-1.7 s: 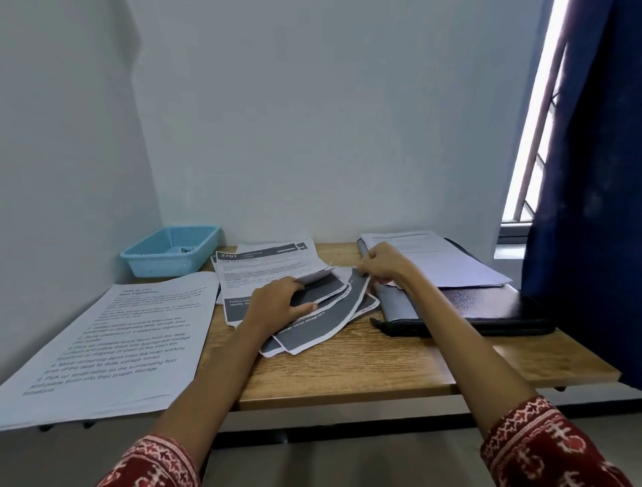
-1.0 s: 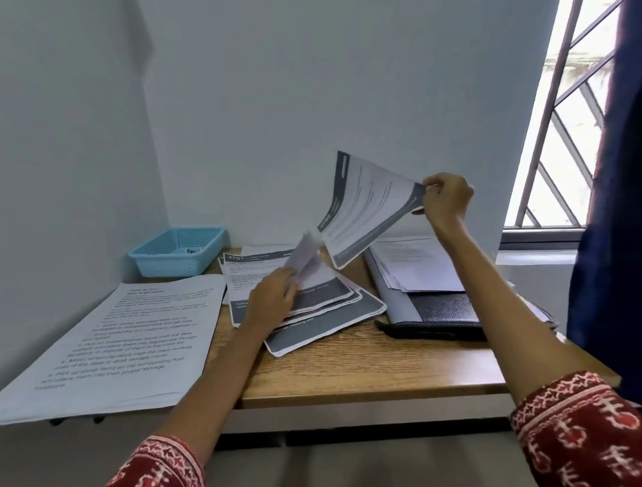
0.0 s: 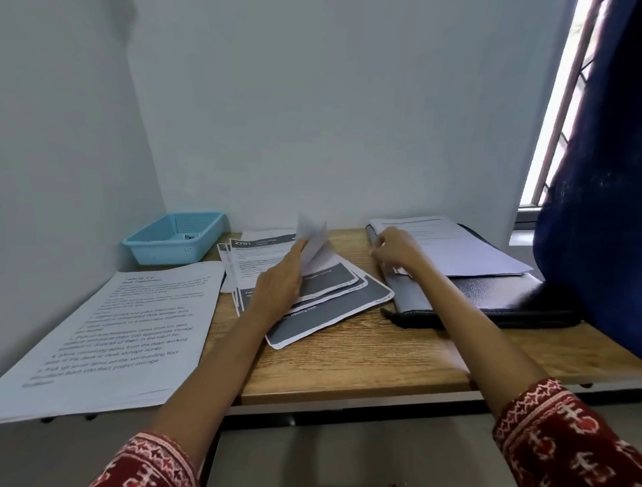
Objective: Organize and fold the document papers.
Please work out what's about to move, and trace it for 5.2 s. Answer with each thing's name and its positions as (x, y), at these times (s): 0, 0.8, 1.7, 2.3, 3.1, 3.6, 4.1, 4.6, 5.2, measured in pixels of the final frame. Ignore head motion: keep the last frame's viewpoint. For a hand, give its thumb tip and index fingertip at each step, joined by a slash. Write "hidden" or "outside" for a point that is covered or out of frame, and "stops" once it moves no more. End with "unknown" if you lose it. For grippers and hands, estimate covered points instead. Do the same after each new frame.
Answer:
stack of printed sheets with dark bands: (276, 267) (280, 263) (276, 255) (268, 259) (273, 260) (271, 260) (271, 260) (270, 259) (258, 247)
printed sheet with dark bands: (331, 309) (358, 291) (360, 203) hidden hidden hidden hidden hidden hidden
printed sheet with dark bands: hidden hidden (330, 290) (330, 290) (330, 290) (332, 291) (337, 286) (369, 199) (320, 232)
left hand: (294, 268)/(305, 232) (321, 287)/(315, 263) (256, 256)/(261, 233) (288, 267)/(301, 235) (318, 282)/(310, 262) (318, 284)/(305, 256) (312, 279)/(297, 253) (318, 277)/(293, 255) (279, 249)/(274, 233)
right hand: (375, 249)/(375, 252) (387, 252)/(387, 253) (419, 204)/(411, 197) (338, 225)/(332, 241) (338, 257)/(341, 262) (346, 274)/(344, 262) (348, 274)/(353, 267) (449, 184)/(437, 177) (374, 215)/(371, 203)

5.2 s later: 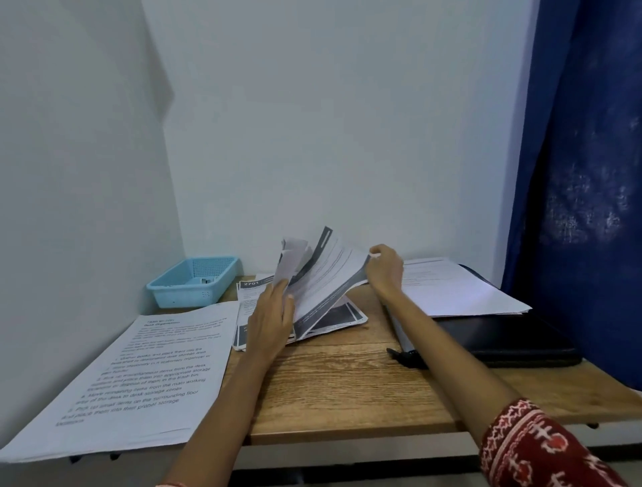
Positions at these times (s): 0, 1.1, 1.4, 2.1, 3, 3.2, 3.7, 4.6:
stack of printed sheets with dark bands: (273, 291) (289, 300) (289, 301) (290, 301) (296, 303) (302, 299) (300, 299) (290, 300)
printed sheet with dark bands: hidden hidden hidden (348, 321) (383, 226) (374, 225) (330, 285) hidden
left hand: (292, 292)/(287, 278) (330, 327)/(320, 305) (324, 317)/(316, 304) (335, 331)/(320, 302) (336, 324)/(315, 306) (313, 300)/(298, 290) (323, 309)/(302, 282) (319, 325)/(314, 308)
right hand: (378, 259)/(374, 249) (358, 318)/(357, 310) (359, 313)/(360, 308) (351, 314)/(347, 312) (441, 223)/(431, 218) (434, 227)/(428, 223) (357, 276)/(353, 277) (356, 306)/(366, 304)

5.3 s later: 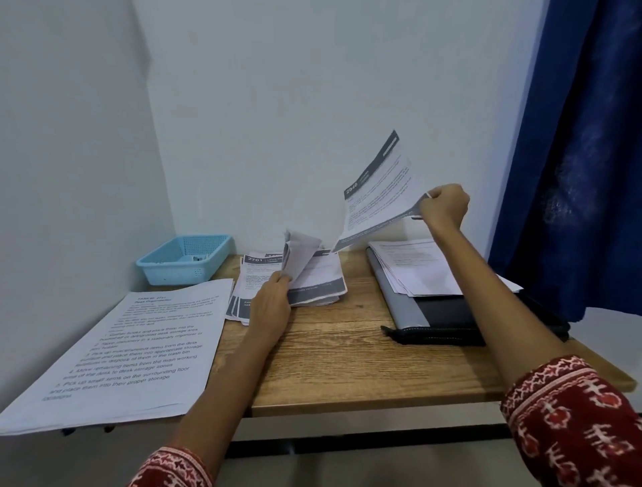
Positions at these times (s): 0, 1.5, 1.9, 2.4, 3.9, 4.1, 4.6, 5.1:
stack of printed sheets with dark bands: (286, 277) (285, 279) (326, 236) (327, 243) (277, 208) (282, 212) (311, 230) (292, 244)
left hand: (279, 291)/(286, 277) (297, 305)/(312, 303) (268, 264)/(259, 257) (286, 224)/(280, 216) (252, 241)/(255, 248) (284, 238)/(292, 245) (232, 224)/(222, 212) (219, 225)/(209, 223)
right hand: (435, 207)/(430, 204) (326, 258)/(327, 270) (372, 251)/(366, 235) (356, 232)/(358, 222) (347, 234)/(358, 241) (323, 238)/(329, 231) (366, 243)/(385, 234) (350, 241)/(360, 231)

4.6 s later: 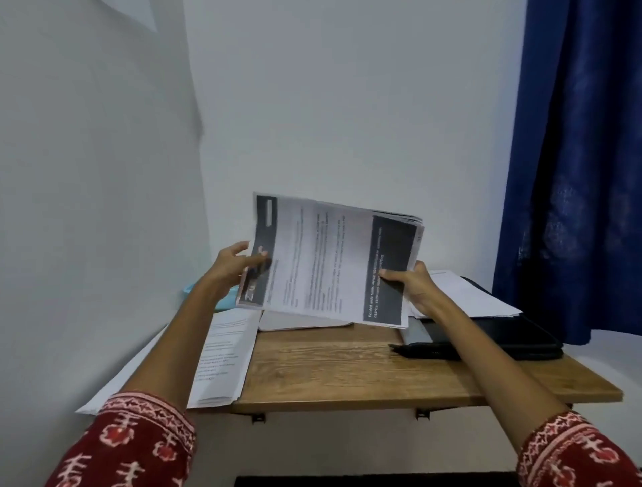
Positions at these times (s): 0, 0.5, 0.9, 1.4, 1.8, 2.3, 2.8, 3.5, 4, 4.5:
stack of printed sheets with dark bands: (329, 261) (313, 273) (317, 286) (284, 271) (211, 333) (219, 362) (198, 359) stops
sheets with a human figure drawing: (296, 320) (296, 320) (296, 320) (296, 320) (296, 320) (296, 320) (296, 320) (325, 262) (343, 213) (346, 234)
left hand: (266, 255)/(258, 247) (257, 257)/(248, 256) (267, 306)/(262, 305) (260, 298)/(250, 291) (159, 340)/(160, 339) (165, 353)/(165, 341) (274, 309)/(273, 303) (293, 296)/(287, 295) (301, 236)/(295, 236) (298, 233)/(301, 235)
right hand: (374, 270)/(391, 263) (360, 269)/(369, 261) (361, 294)/(367, 282) (310, 287)/(323, 283) (262, 307)/(262, 310) (263, 349)/(275, 342) (341, 306)/(348, 306) (347, 298)/(348, 294) (365, 244)/(371, 238) (367, 244)/(368, 241)

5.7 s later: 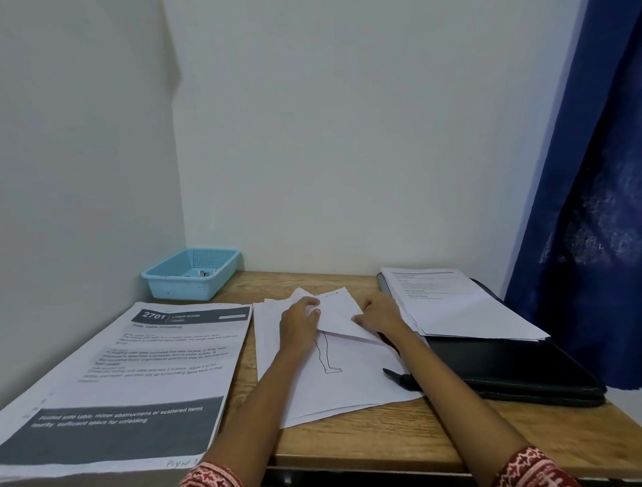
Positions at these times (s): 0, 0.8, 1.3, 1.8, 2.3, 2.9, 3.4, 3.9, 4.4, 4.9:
sheets with a human figure drawing: (331, 356) (335, 356) (334, 357) (332, 358) (331, 356) (332, 298) (321, 250) (316, 302) (305, 304) (305, 304)
left hand: (314, 309)/(318, 300) (313, 303)/(311, 318) (314, 304)/(311, 317) (316, 292)/(317, 305) (310, 305)/(307, 313) (288, 286)/(261, 288) (277, 283)/(272, 282) (280, 320)/(271, 298) (322, 299)/(318, 293) (397, 294)/(393, 292)
right hand: (356, 319)/(365, 315) (336, 307)/(341, 304) (351, 311)/(355, 300) (343, 321)/(349, 311) (351, 304)/(369, 310) (369, 291)/(371, 279) (358, 286)/(361, 275) (345, 310)/(357, 293) (381, 279)/(394, 264) (466, 298)/(493, 295)

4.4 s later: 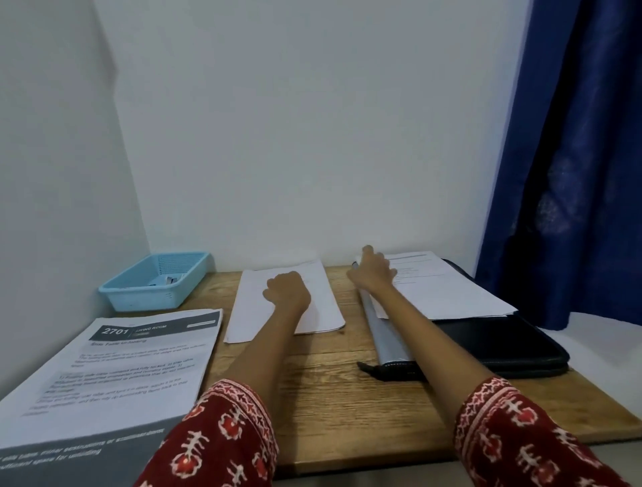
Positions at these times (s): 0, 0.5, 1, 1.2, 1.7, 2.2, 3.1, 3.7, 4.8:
stack of white text documents: (436, 286) (424, 285) (424, 296) (419, 292) (360, 254) (297, 272) (297, 280) (301, 369) (307, 359)
left hand: (295, 295)/(292, 289) (371, 282)/(367, 280) (369, 294)/(367, 294) (364, 283)/(363, 281) (315, 249)/(317, 237) (261, 214)/(262, 215) (256, 250)/(254, 256) (309, 290)/(314, 303) (300, 323)/(279, 304)
right hand: (354, 269)/(367, 252) (439, 280)/(464, 274) (449, 291)/(467, 287) (442, 294)/(462, 287) (389, 237)/(402, 230) (336, 239)/(339, 229) (348, 238)/(345, 248) (295, 320)/(297, 312) (341, 304)/(340, 301)

